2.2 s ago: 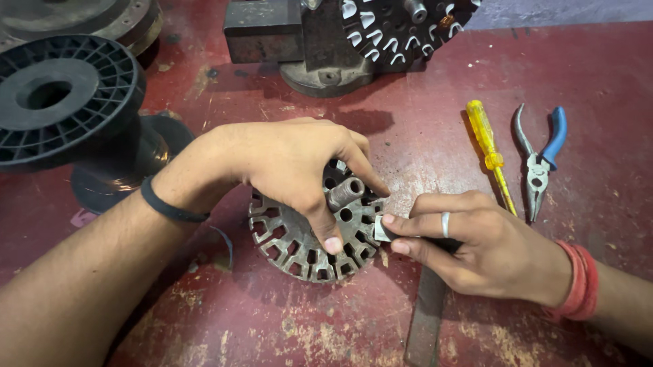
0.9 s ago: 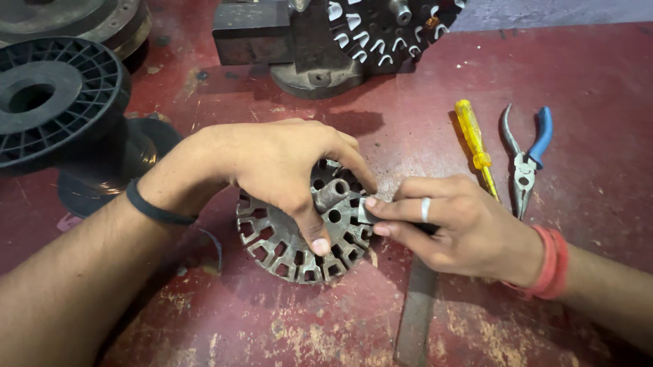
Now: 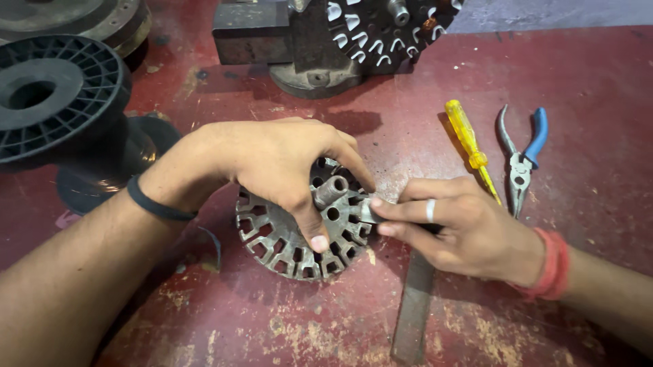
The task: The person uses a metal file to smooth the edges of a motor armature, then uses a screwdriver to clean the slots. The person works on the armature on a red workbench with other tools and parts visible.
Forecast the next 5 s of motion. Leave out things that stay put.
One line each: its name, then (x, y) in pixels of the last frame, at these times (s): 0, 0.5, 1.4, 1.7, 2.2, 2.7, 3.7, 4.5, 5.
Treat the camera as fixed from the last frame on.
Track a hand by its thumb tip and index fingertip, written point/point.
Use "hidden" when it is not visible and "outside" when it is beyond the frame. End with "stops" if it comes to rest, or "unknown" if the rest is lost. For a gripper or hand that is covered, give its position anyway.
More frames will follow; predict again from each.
hacksaw blade piece: (426, 224) (429, 226) (431, 231) (428, 231) (417, 227) (421, 238) (413, 246) (435, 204) (445, 206)
flat rusty metal file: (415, 304) (415, 304) (415, 304) (415, 304) (415, 304) (415, 304) (404, 316) (412, 315) (412, 315)
left hand: (313, 250)/(364, 187) (317, 253)/(371, 184) (318, 252)/(367, 184) (317, 251)/(369, 183) (312, 250)/(364, 183) (317, 250)/(369, 181) (315, 250)/(366, 181) (316, 252)/(361, 178) (290, 238)/(355, 169)
right hand: (382, 232)/(367, 210) (389, 232)/(369, 212) (393, 236)/(362, 218) (393, 237)/(363, 221) (378, 233)/(356, 211) (381, 241)/(353, 217) (384, 243)/(355, 203) (411, 226)/(388, 195) (405, 218)/(395, 184)

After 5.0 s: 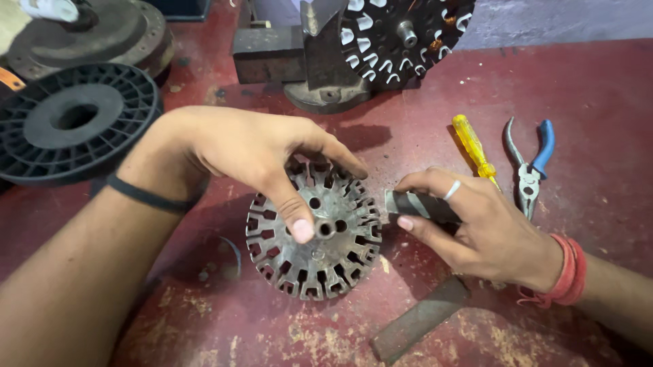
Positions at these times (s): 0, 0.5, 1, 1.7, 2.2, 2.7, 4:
hacksaw blade piece: (445, 212) (421, 228) (420, 232) (422, 232) (424, 234) (435, 208) (437, 182)
left hand: (303, 239)/(360, 178) (355, 197)/(392, 177) (346, 215)/(376, 191) (349, 215)/(379, 190) (349, 212)/(372, 191) (360, 206)/(369, 191) (362, 214)/(372, 197)
right hand: (408, 223)/(398, 192) (390, 237)/(381, 210) (383, 231)/(377, 210) (382, 229)/(376, 207) (387, 234)/(378, 212) (397, 215)/(386, 198) (416, 178)/(410, 161)

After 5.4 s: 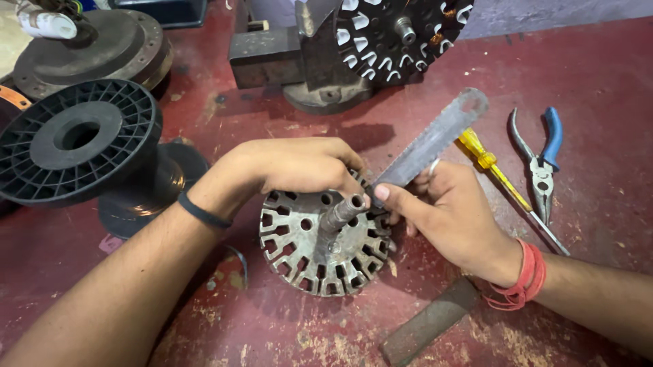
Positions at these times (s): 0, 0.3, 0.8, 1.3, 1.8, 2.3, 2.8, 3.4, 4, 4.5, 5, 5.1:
hacksaw blade piece: (428, 146) (425, 146) (426, 142) (432, 143) (440, 147) (443, 148) (447, 150) (447, 159) (444, 163) (445, 153) stops
right hand: (382, 190)/(380, 196) (381, 192)/(378, 202) (384, 194)/(385, 205) (390, 188)/(386, 193) (392, 191)/(389, 196) (391, 186)/(387, 200) (392, 189)/(389, 209) (391, 196)/(388, 213) stops

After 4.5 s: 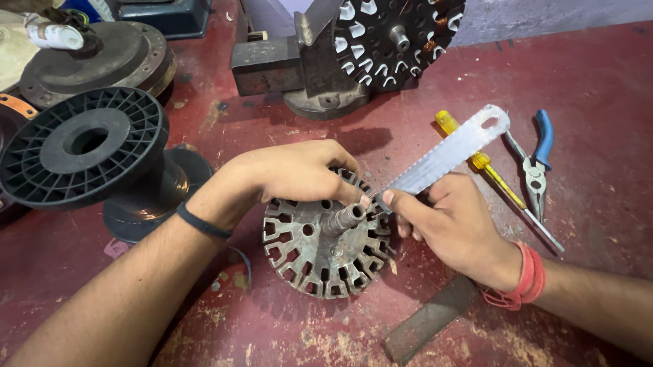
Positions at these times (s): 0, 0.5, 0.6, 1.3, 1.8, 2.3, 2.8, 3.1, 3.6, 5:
hacksaw blade piece: (445, 156) (443, 154) (441, 156) (456, 147) (421, 132) (404, 134) (404, 133) (405, 134) (404, 141) (435, 147)
left hand: (365, 205)/(356, 185) (363, 204)/(358, 186) (364, 204)/(358, 184) (363, 213)/(361, 199) (367, 217)/(369, 181) (374, 218)/(377, 194) (374, 216)/(378, 194) (374, 219)/(375, 192) (371, 218)/(372, 183) (350, 213)/(376, 199)
right hand: (390, 196)/(388, 216) (390, 196)/(385, 212) (388, 198)/(384, 217) (401, 192)/(396, 202) (397, 189)/(387, 192) (391, 189)/(383, 189) (391, 190)/(380, 186) (390, 191)/(381, 186) (390, 194)/(376, 185) (396, 187)/(392, 190)

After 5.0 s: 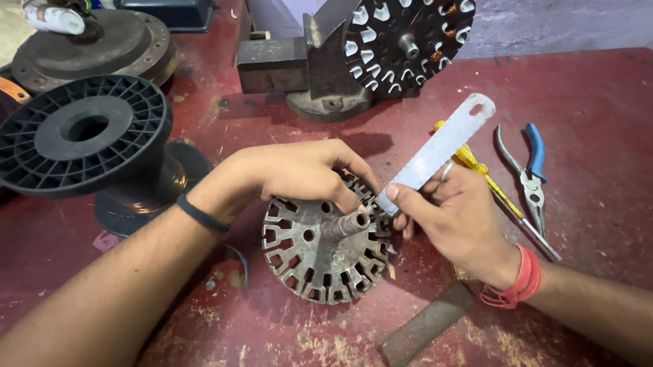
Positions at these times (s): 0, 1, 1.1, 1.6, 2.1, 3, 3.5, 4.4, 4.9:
hacksaw blade piece: (437, 152) (434, 156) (438, 150) (438, 148) (434, 152) (455, 138) (416, 131) (409, 138) (410, 150)
left hand: (351, 212)/(377, 200) (361, 212)/(376, 205) (365, 212)/(376, 203) (366, 211)/(379, 202) (366, 212)/(377, 205) (365, 213)/(378, 197) (366, 206)/(351, 199) (367, 204)/(356, 201) (369, 207)/(364, 203)
right hand: (396, 189)/(392, 192) (388, 197)/(384, 197) (391, 190)/(387, 194) (392, 187)/(385, 188) (389, 192)/(387, 199) (411, 172)/(403, 186) (392, 182)/(387, 174) (384, 190)/(377, 181) (387, 193)/(384, 189)

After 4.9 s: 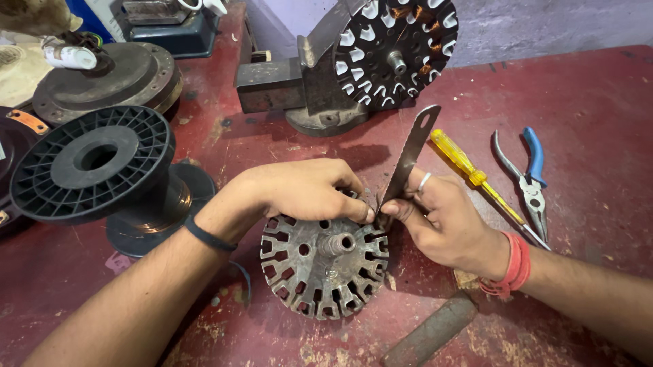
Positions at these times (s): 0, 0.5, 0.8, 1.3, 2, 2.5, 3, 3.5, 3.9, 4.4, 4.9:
hacksaw blade piece: (406, 162) (404, 172) (408, 170) (412, 168) (415, 172) (425, 156) (486, 117) outside (477, 199) (437, 215) (437, 215)
flat rusty metal file: (430, 334) (430, 334) (430, 334) (430, 334) (430, 334) (430, 334) (430, 334) (430, 334) (430, 334) (418, 340) (419, 232)
left hand: (368, 220)/(364, 216) (367, 220)/(359, 216) (368, 222)/(362, 215) (369, 223)/(362, 215) (371, 222)/(361, 216) (372, 217)/(367, 217) (360, 210)/(368, 203) (343, 187)/(357, 197) (360, 203)/(363, 202) (366, 144)/(374, 208) (371, 150)/(373, 204)
right hand: (386, 205)/(383, 201) (389, 209)/(382, 205) (387, 209)/(379, 204) (395, 208)/(384, 199) (392, 210)/(383, 205) (399, 203)/(391, 195) (455, 146)/(446, 147) (470, 278)/(471, 275) (497, 229)/(518, 224) outside/(399, 331) (389, 250)/(379, 229)

